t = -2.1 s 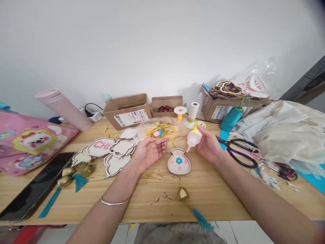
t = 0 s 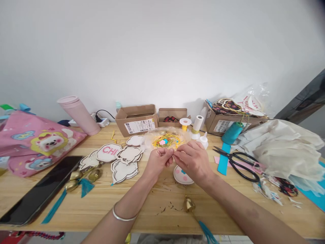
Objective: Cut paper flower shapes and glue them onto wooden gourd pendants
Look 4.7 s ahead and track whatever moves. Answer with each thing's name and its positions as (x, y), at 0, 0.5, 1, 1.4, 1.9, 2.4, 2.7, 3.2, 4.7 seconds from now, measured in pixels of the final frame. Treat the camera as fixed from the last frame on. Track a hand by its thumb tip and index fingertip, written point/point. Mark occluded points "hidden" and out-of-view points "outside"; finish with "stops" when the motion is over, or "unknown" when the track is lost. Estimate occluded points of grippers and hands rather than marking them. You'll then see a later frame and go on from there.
left hand: (176, 147)/(172, 161) (184, 156)/(182, 163) (185, 157)/(184, 162) (185, 157)/(184, 162) (185, 158)/(183, 163) (186, 160)/(184, 166) (185, 160)/(184, 165) (184, 158)/(185, 162) (186, 161)/(185, 165)
right hand: (175, 152)/(176, 158) (185, 159)/(180, 160) (186, 157)/(182, 160) (187, 158)/(183, 162) (186, 156)/(185, 161) (185, 159)/(184, 164) (187, 157)/(187, 162) (187, 155)/(187, 161) (189, 157)/(189, 162)

